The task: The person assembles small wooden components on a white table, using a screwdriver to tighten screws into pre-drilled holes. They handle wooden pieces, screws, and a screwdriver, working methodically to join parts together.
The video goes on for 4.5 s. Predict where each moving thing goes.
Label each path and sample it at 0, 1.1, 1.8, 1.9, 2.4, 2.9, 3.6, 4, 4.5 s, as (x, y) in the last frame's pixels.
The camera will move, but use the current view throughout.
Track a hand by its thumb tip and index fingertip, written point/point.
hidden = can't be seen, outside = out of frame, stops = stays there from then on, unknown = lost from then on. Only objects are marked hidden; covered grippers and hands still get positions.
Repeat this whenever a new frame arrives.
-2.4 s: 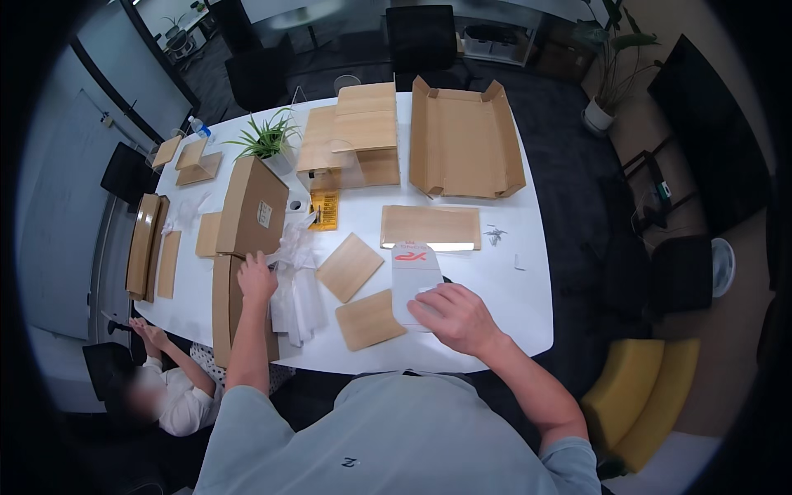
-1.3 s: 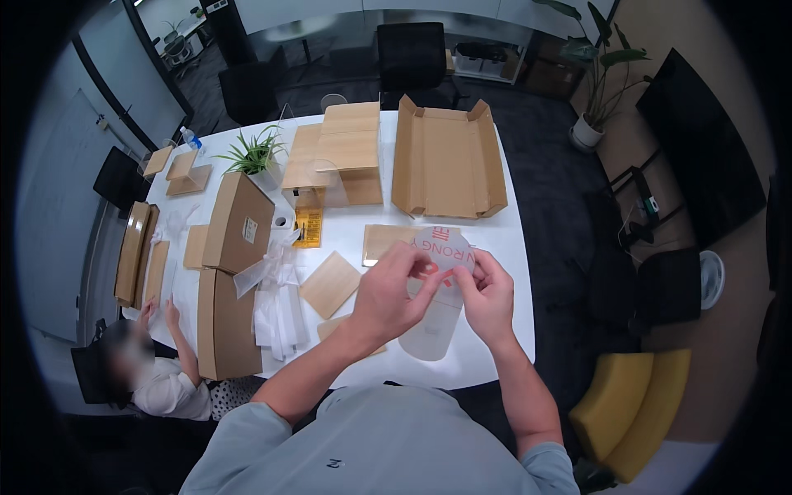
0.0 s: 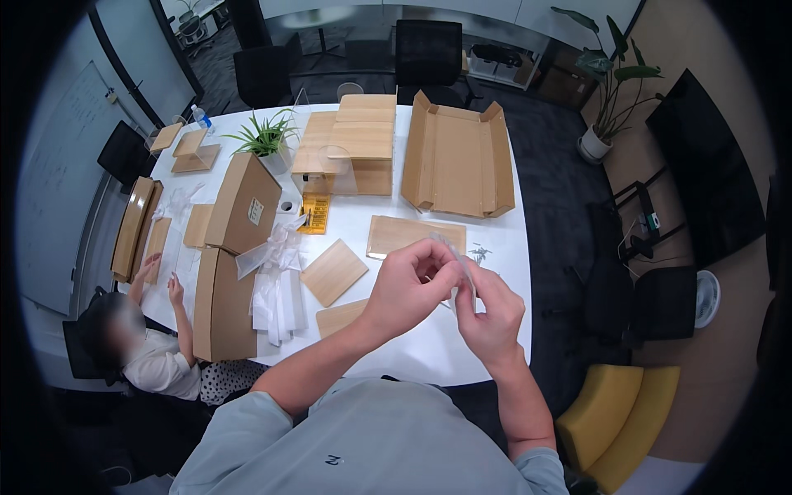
clear acrylic panel: (455, 275) (450, 270) (449, 288) (446, 293) (438, 307) (418, 307) (446, 274) (441, 282) (501, 290)
protective film with red print: (455, 272) (449, 269) (448, 286) (446, 290) (437, 303) (434, 278) (389, 279) (407, 302) (276, 237)
left hand: (458, 267)/(454, 269) (445, 259)/(442, 267) (450, 262)/(451, 268) (448, 264)/(449, 270) (452, 265)/(448, 277) (450, 293)/(439, 297) (339, 279)/(336, 286) (399, 277)/(393, 284) (251, 221)/(248, 231)
right hand: (463, 284)/(463, 259) (459, 283)/(457, 257) (459, 282)/(459, 260) (456, 285)/(457, 261) (455, 288)/(455, 265) (477, 272)/(464, 274) (503, 267)/(491, 273) (492, 257)/(482, 266) (555, 284)/(544, 289)

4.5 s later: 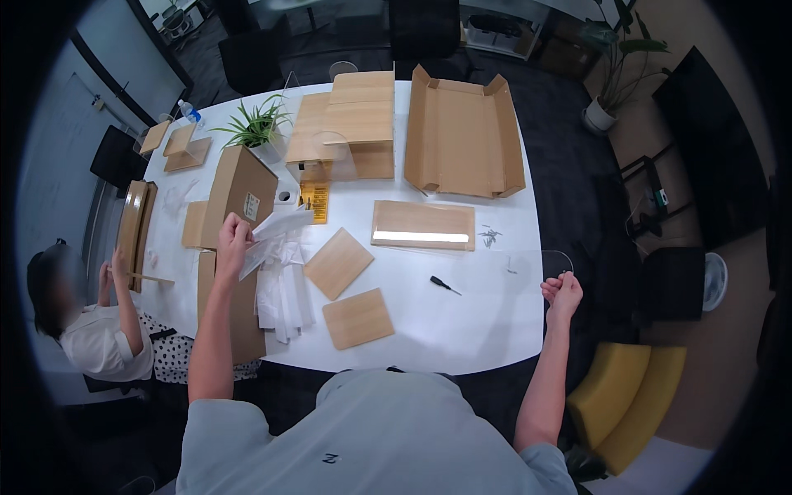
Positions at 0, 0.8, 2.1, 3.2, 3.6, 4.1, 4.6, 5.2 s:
clear acrylic panel: (514, 277) (425, 243) (455, 299) (501, 313) stops
clear acrylic panel: (423, 226) (423, 226) (425, 228) (501, 310) stops
protective film with red print: (275, 233) (274, 259) (299, 267) (299, 267) (299, 267) (305, 261) (278, 246) (293, 232)
left hand: (245, 222)/(243, 233) (260, 288)/(260, 279) (387, 245)/(379, 241) (468, 324)/(455, 316) (384, 333)/(375, 301) (341, 283)/(338, 258) (276, 247)/(276, 244) (331, 270)/(333, 248)
right hand: (569, 270)/(558, 275) (472, 236)/(465, 242) (472, 272)/(471, 274) (529, 323)/(541, 331) (526, 322)/(535, 318) (413, 311)/(418, 303) (392, 302)/(398, 297) (387, 326)/(395, 316)

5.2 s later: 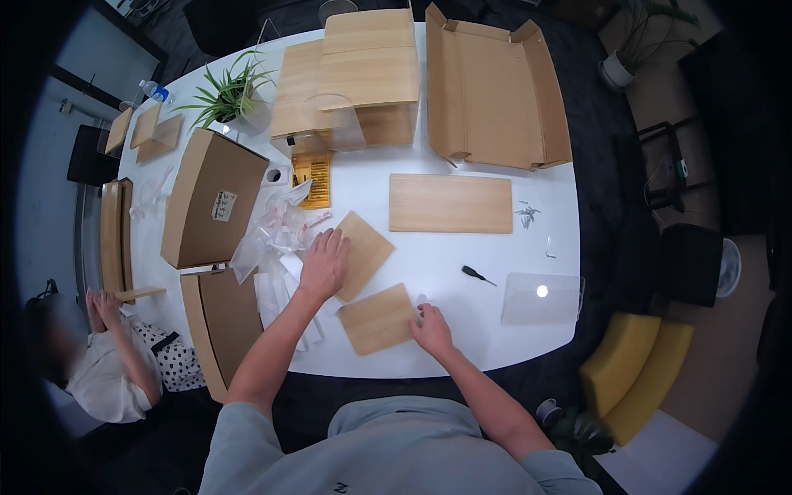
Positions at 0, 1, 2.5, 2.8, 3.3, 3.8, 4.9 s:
clear acrylic panel: (543, 299) (543, 299) (543, 299) (536, 295) (532, 294) (532, 297) (572, 305)
small square-cornered wooden board: (356, 255) (363, 257) (373, 309) (367, 315) (362, 320) (453, 307) (408, 326)
small wooden board with rounded corners: (377, 319) (408, 327) (439, 339) stops
left hand: (342, 264)/(343, 237) (377, 281)/(346, 228) (355, 312)/(356, 304) (351, 314)/(353, 309) (347, 310)/(341, 316) (433, 324)/(427, 318) (386, 328)/(380, 325)
right hand: (412, 322)/(420, 308) (423, 347)/(406, 311) (519, 313)/(535, 302) (562, 311)/(584, 311) (564, 283)/(568, 291) (572, 291)/(575, 298) (609, 285)/(605, 289)

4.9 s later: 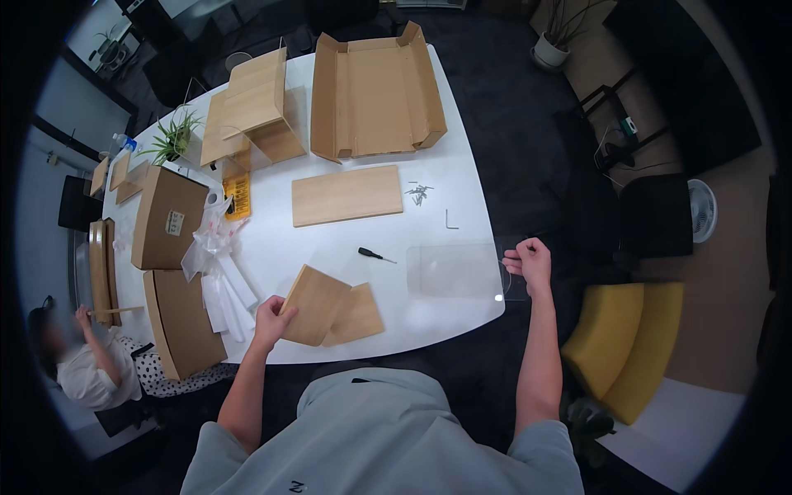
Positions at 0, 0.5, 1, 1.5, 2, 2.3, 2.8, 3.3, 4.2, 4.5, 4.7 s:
clear acrylic panel: (476, 270) (527, 229) (392, 193) (240, 255) (268, 221) (260, 219) (264, 230) (288, 232) (306, 252) (268, 248) (282, 241)
small square-cornered wooden board: (314, 307) (311, 303) (322, 297) (308, 294) (310, 285) (312, 283) (290, 267) (324, 297) (343, 300) (312, 295) (295, 269)
left hand: (295, 309)/(291, 307) (291, 305)/(289, 303) (291, 289)/(297, 293) (278, 289)/(286, 289) (284, 272)/(305, 270) (284, 271)/(301, 267) (276, 264)/(269, 259) (311, 261)/(308, 226) (320, 254)/(325, 243) (301, 256)/(302, 240) (291, 262)/(290, 249)
right hand: (519, 243)/(517, 248) (566, 219)/(562, 224) (440, 215)/(438, 217) (303, 270)/(298, 264) (330, 216)/(327, 217) (328, 220)/(323, 219) (297, 223)/(301, 215) (301, 223)/(310, 222) (322, 215)/(325, 219) (299, 251)/(301, 242) (311, 257)/(314, 235)

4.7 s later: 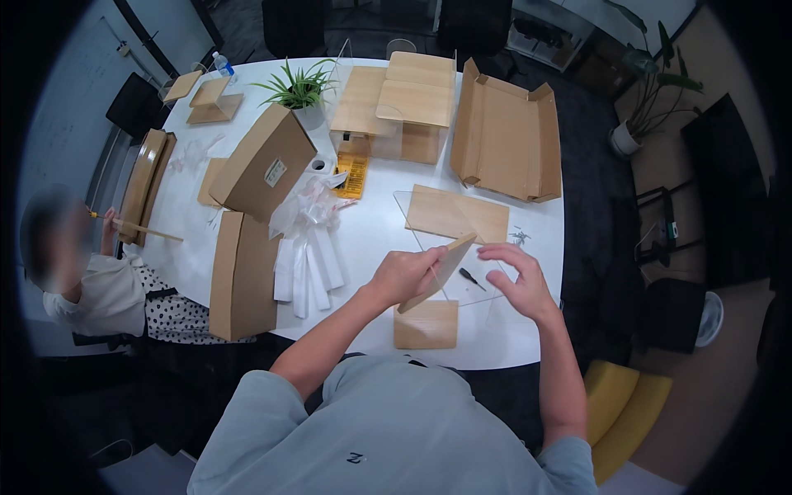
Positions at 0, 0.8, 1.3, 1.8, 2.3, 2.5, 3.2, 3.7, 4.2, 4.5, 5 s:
clear acrylic panel: (448, 245) (434, 269) (425, 271) (430, 271) (430, 271) (429, 272) (432, 270) (430, 273) (430, 266) (430, 264) (422, 265)
small square-cornered wooden board: (439, 272) (427, 270) (423, 275) (428, 275) (430, 276) (429, 275) (433, 274) (429, 279) (433, 274) (425, 270) (423, 275)
small metal screw: hidden hidden hidden hidden hidden hidden hidden hidden (494, 247) (426, 267) (421, 267)
left hand: (437, 265)/(441, 253) (412, 276)/(408, 253) (405, 274)/(411, 269) (410, 270)/(412, 272) (411, 274)/(413, 272) (411, 275)/(413, 272) (407, 269)/(408, 273) (402, 276)/(404, 278) (406, 270)/(408, 272) (412, 267)/(415, 268) (418, 268)/(421, 270)
right hand: (486, 269)/(488, 251) (455, 263)/(458, 262) (448, 271)/(448, 269) (449, 273)/(448, 270) (447, 277)/(445, 269) (447, 277)/(445, 269) (503, 270)/(506, 266) (512, 249)/(515, 248) (491, 250)/(492, 252) (430, 273)/(433, 270) (428, 274)/(429, 271)

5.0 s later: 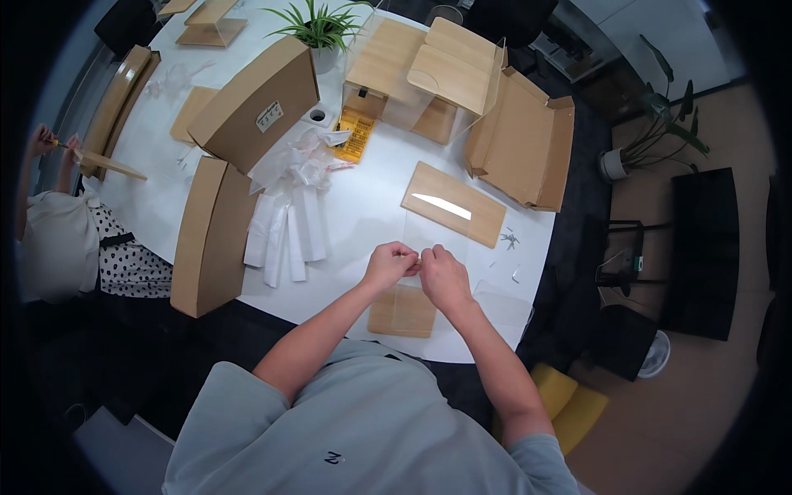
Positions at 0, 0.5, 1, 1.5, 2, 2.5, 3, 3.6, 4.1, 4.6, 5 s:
small square-cornered wooden board: (417, 264) hidden hidden hidden (420, 261) (429, 269) stops
L-shaped metal hex key: (515, 275) (515, 275) (515, 275) (515, 275) (515, 275) (515, 275) (515, 275) (515, 275) (508, 276) (480, 268) (435, 260)
left hand: (414, 256)/(415, 258) (413, 257)/(412, 236) (412, 256)/(417, 256) (410, 254)/(418, 255) (416, 262)/(418, 258) (414, 262)/(416, 260) (412, 261)/(415, 259) (403, 263)/(408, 260) (402, 265)/(407, 263) (417, 266)/(420, 266) (425, 265)/(427, 264)
right hand: (426, 267)/(427, 263) (416, 267)/(424, 259) (421, 263)/(420, 262) (423, 263)/(422, 262) (424, 261)/(427, 259) (450, 264)/(444, 271) (448, 264)/(446, 265) (491, 263)/(494, 263) (505, 279)/(509, 281) (487, 271)/(484, 271) (444, 265)/(448, 266)

